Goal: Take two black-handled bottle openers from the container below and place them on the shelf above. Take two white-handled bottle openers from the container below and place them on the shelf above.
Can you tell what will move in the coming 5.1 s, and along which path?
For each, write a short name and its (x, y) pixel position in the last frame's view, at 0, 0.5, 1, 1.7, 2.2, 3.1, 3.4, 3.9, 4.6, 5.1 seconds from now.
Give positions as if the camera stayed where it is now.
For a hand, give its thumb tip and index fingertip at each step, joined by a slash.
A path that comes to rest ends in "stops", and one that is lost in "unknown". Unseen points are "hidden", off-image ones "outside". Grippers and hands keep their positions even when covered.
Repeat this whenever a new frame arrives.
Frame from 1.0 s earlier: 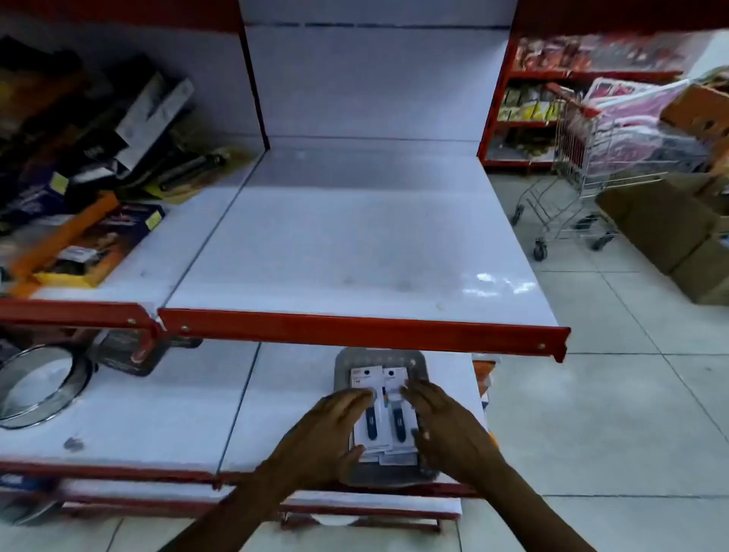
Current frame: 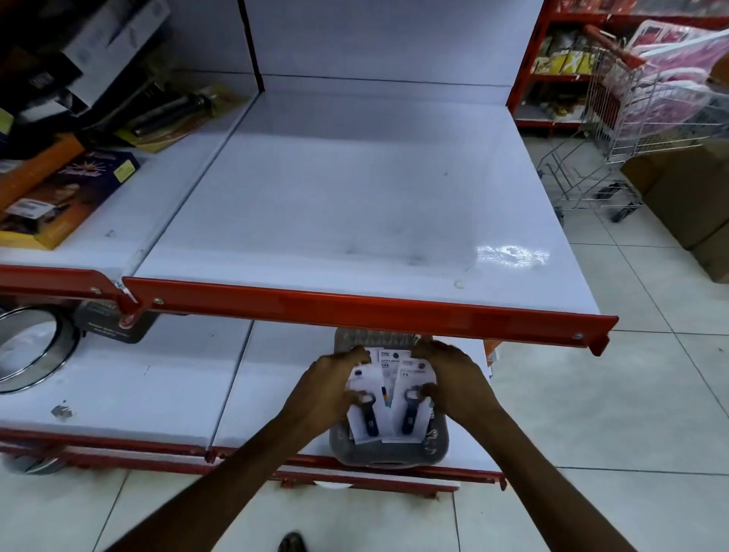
black-handled bottle opener pack: (367, 404) (324, 265) (322, 236) (313, 240) (307, 248) stops
black-handled bottle opener pack: (412, 401) (475, 248) (400, 242) (373, 241) (367, 251) stops
white-handled bottle opener pack: hidden (360, 398) (360, 398) (360, 398) (360, 398) (360, 398) (360, 398) (367, 395) hidden (460, 209)
white-handled bottle opener pack: hidden (396, 398) (396, 398) (396, 398) (396, 398) (396, 398) (396, 398) (400, 390) hidden (546, 198)
left hand: (367, 402)/(369, 365) (300, 185)/(271, 131) (331, 195)/(309, 152) (320, 263)/(332, 204) (310, 278)/(328, 214) (367, 425)/(376, 384) (371, 421)/(378, 338) (373, 418)/(387, 329) (361, 355)/(340, 320) (432, 170)/(427, 133)
right hand: (422, 391)/(411, 353) (518, 176)/(512, 110) (389, 186)/(393, 159) (358, 226)/(374, 208) (356, 231)/(365, 225) (408, 417)/(402, 362) (401, 415)/(388, 334) (401, 405)/(396, 327) (495, 326)/(490, 310) (530, 145)/(521, 121)

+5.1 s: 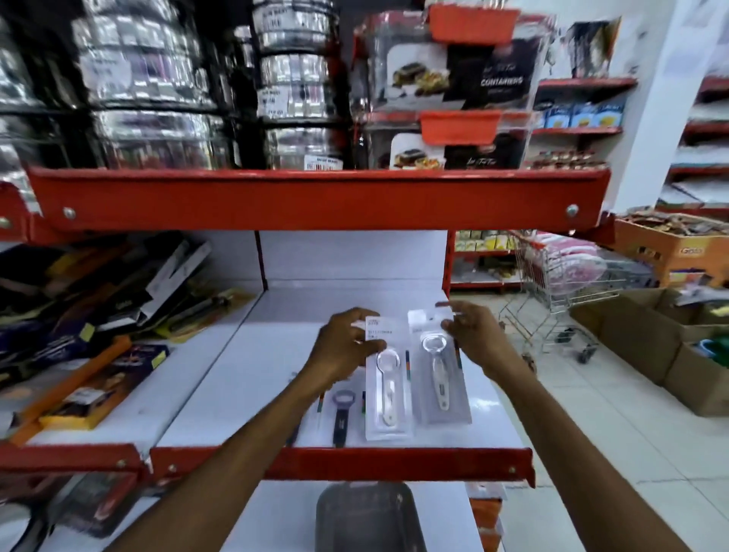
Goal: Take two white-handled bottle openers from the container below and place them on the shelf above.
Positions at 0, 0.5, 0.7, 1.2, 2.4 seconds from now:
white-handled bottle opener pack: (388, 379) (393, 399) (392, 399) (389, 410) (389, 411)
white-handled bottle opener pack: (439, 368) (439, 398) (441, 397) (436, 409) (432, 410)
left hand: (381, 348)/(376, 325) (404, 401)/(397, 355) (402, 418)/(396, 365) (399, 429)/(397, 378) (348, 436)/(347, 372)
right hand: (443, 327)/(433, 314) (430, 375)/(426, 360) (431, 380)/(423, 372) (427, 391)/(418, 376) (389, 406)/(386, 375)

